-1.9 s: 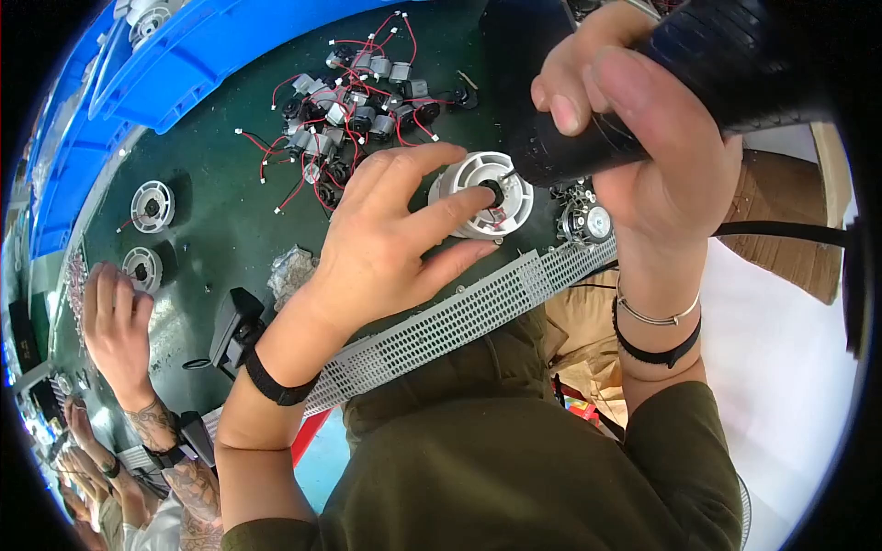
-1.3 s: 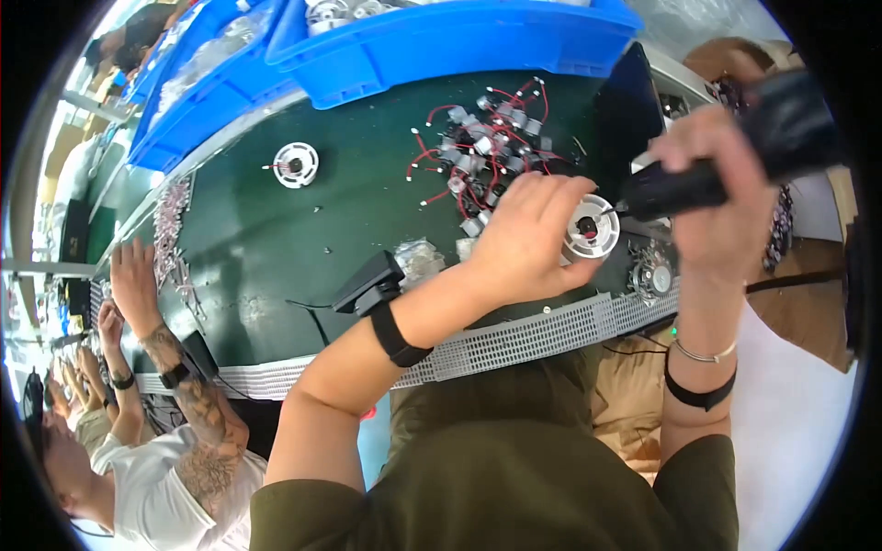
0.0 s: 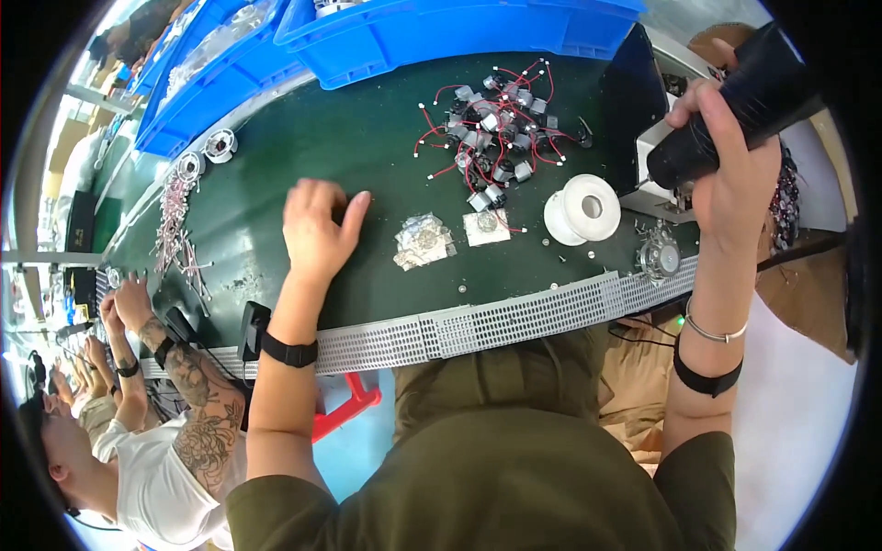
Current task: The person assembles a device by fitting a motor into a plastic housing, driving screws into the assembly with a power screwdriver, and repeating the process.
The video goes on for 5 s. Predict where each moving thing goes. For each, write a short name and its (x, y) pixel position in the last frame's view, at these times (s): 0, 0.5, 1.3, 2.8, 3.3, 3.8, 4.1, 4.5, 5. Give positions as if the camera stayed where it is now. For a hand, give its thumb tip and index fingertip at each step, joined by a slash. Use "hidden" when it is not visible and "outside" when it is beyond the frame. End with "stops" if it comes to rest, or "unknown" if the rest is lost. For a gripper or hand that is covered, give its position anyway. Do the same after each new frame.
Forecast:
black power screwdriver: (730, 110) (726, 91) outside hidden outside (769, 131) (766, 174) (763, 180) (757, 182)
small motor with red wires: hidden hidden (563, 108) (591, 205) (590, 209) (586, 201) (575, 206) (575, 206) (583, 205)
left hand: (358, 197)/(339, 192) (366, 91)/(365, 85) (485, 32)/(484, 16) (585, 240)/(603, 165) (577, 241)/(593, 205) (573, 230)/(588, 200) (561, 234)/(579, 202) (563, 236)/(580, 204) (578, 242)/(587, 204)
right hand: (706, 94)/(709, 50) (684, 85)/(687, 39) (553, 124)/(546, 83) (607, 215)/(597, 190) unknown

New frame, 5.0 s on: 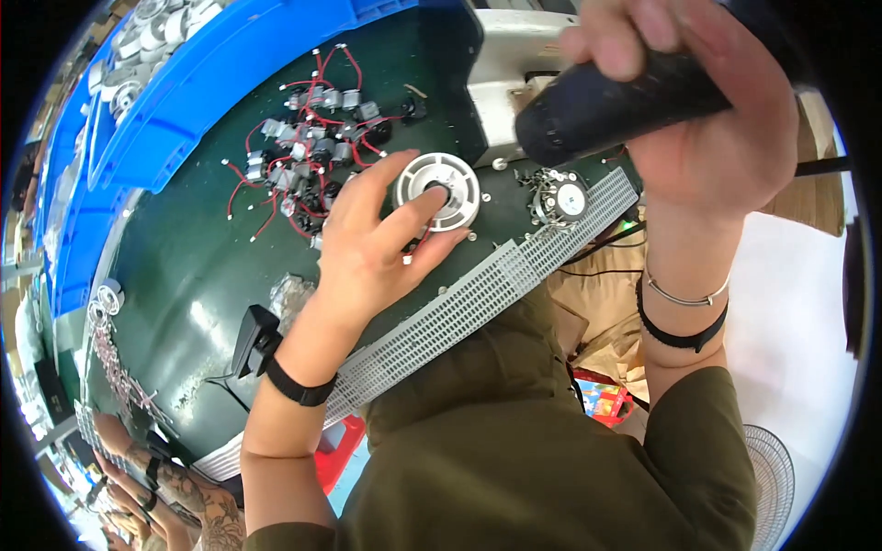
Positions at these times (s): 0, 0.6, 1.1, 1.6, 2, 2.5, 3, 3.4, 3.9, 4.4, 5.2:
black power screwdriver: (655, 94) (548, 66) (541, 63) (533, 67) (506, 70) outside outside hidden hidden hidden hidden
round white plastic housing: (438, 193) (453, 187) (454, 188) (455, 189) (456, 190) (454, 185) (147, 250) (140, 267) stops
small motor with red wires: hidden hidden hidden hidden hidden hidden hidden (226, 172) (306, 137) (314, 150) (457, 174)
left hand: (450, 235)/(437, 195) (460, 229)/(441, 200) (462, 229)/(442, 202) (461, 228)/(444, 202) (462, 229)/(444, 202) (457, 227)/(444, 191) (142, 225)/(106, 218) (215, 165)/(207, 171) (232, 109)/(234, 103) (173, 36)/(158, 32) (456, 239)/(438, 145)

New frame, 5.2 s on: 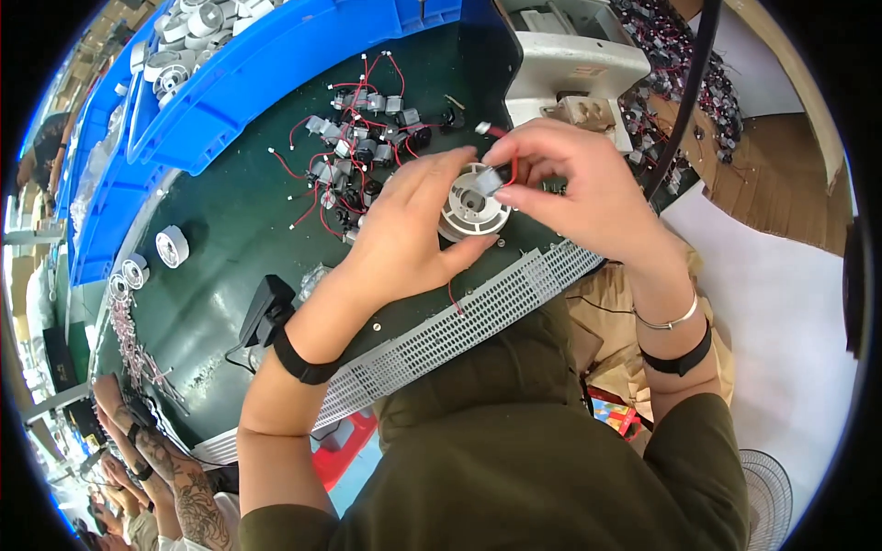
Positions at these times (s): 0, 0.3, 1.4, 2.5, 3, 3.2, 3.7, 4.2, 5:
black power screwdriver: hidden hidden outside (705, 100) (700, 105) (703, 133) (587, 103) (555, 106) (688, 70)
round white plastic housing: (475, 201) (470, 195) (483, 202) hidden (465, 202) (473, 199) (479, 196) (477, 197) (187, 202)
small motor with red wires: (491, 179) (489, 160) (483, 202) hidden (461, 202) (470, 200) (479, 196) (478, 198) hidden
left hand: (485, 241)/(475, 151) (482, 252)/(474, 146) (495, 270)/(494, 206) unknown

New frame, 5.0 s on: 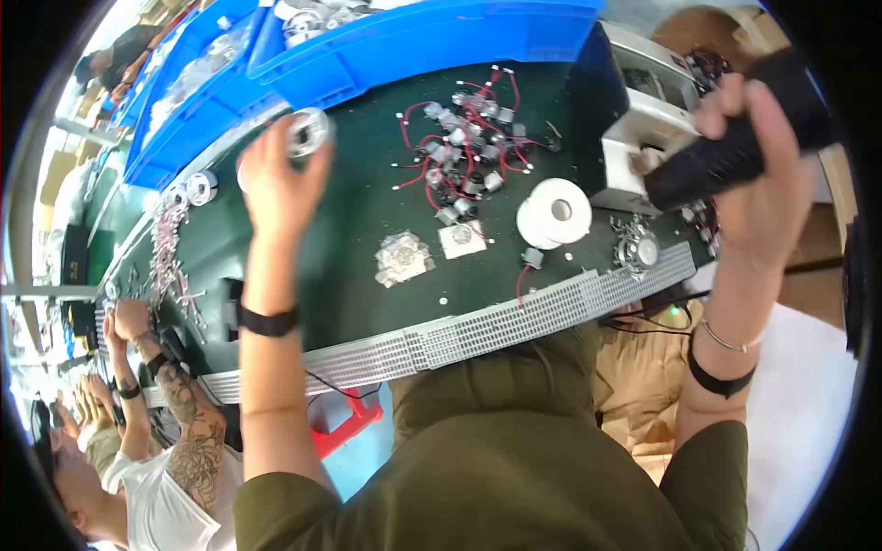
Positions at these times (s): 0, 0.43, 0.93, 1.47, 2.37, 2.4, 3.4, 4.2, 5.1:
black power screwdriver: (737, 145) (666, 119) hidden hidden (579, 22) (579, 22) (579, 22) hidden outside
round white plastic housing: (306, 132) (232, 156) stops
round white plastic housing: hidden hidden hidden hidden hidden hidden (408, 9) (562, 212) (566, 215)
small motor with red wires: (532, 258) (532, 258) (534, 254) (526, 240) (513, 211) (513, 211) (569, 206) (609, 200) (565, 214)
left hand: (361, 150)/(328, 118) (409, 191)/(401, 181) (520, 265)/(527, 254) (516, 256)/(518, 227) (500, 205)/(531, 215) (499, 204)/(529, 218) (413, 12)/outside (554, 239)/(578, 180) (551, 247)/(567, 208)
right hand: (785, 110)/(757, 73) (677, 49)/(679, 47) (559, 257)/(550, 241) (520, 273)/(526, 218) (536, 205)/(517, 196) (536, 208)/(516, 197) (586, 222)/(580, 187) (618, 219)/(620, 184) outside

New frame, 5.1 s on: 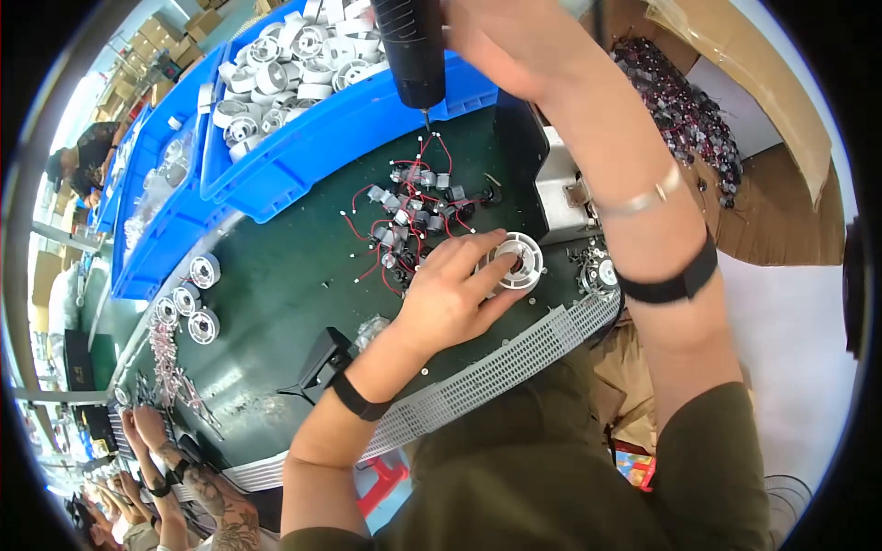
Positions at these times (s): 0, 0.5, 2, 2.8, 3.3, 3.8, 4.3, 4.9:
black power screwdriver: (411, 44) (660, 143) (666, 173) (665, 176) (602, 179) (589, 173) (575, 177) (592, 118)
round white plastic housing: (514, 262) (502, 258) (496, 268) (498, 266) (510, 258) stops
right hand: outside (652, 79)/(642, 28) (676, 118)/(678, 68) (656, 139)/(670, 89) (624, 113)/(595, 17) (558, 124)/(553, 43) (526, 147)/(539, 70) (530, 163)/(528, 95)

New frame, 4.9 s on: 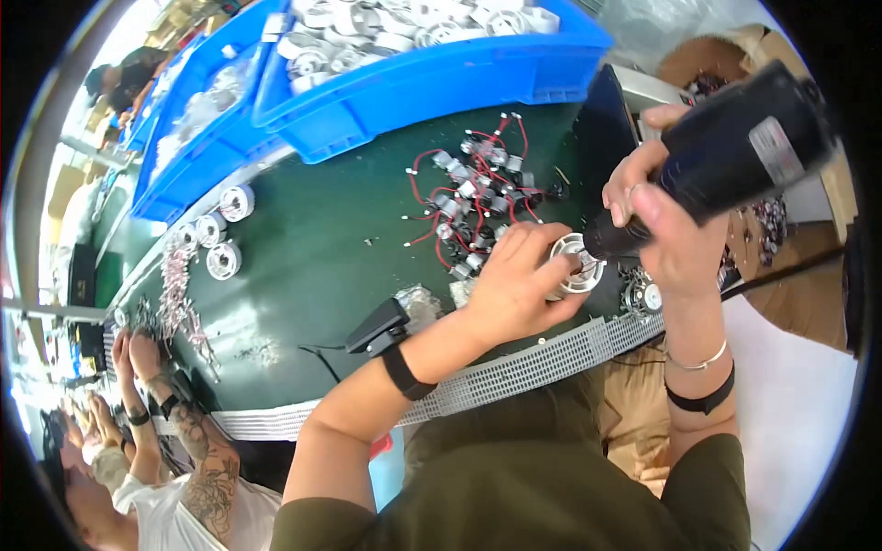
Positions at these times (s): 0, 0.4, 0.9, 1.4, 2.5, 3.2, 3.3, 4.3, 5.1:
black power screwdriver: (717, 158) (703, 98) (694, 74) outside outside hidden hidden hidden (746, 221)
round white plastic housing: (576, 263) (287, 195) (241, 240) stops
small motor with red wires: hidden hidden hidden (494, 179) (634, 230) (606, 236) (589, 250) (569, 263) (556, 266)
left hand: (571, 291)/(573, 253) (298, 196)/(275, 174) (436, 151)/(426, 147) (480, 171)/(468, 161) (562, 303)/(582, 262) (560, 307)/(566, 224) (562, 298)/(566, 232) (557, 293)/(569, 263) (546, 299)/(563, 264)
right hand: (643, 179)/(649, 109) (655, 91)/(646, 39) (653, 110)/(678, 76) (494, 194)/(486, 163) (633, 247)/(636, 206) (616, 255)/(617, 223) (597, 269)/(602, 238) unknown

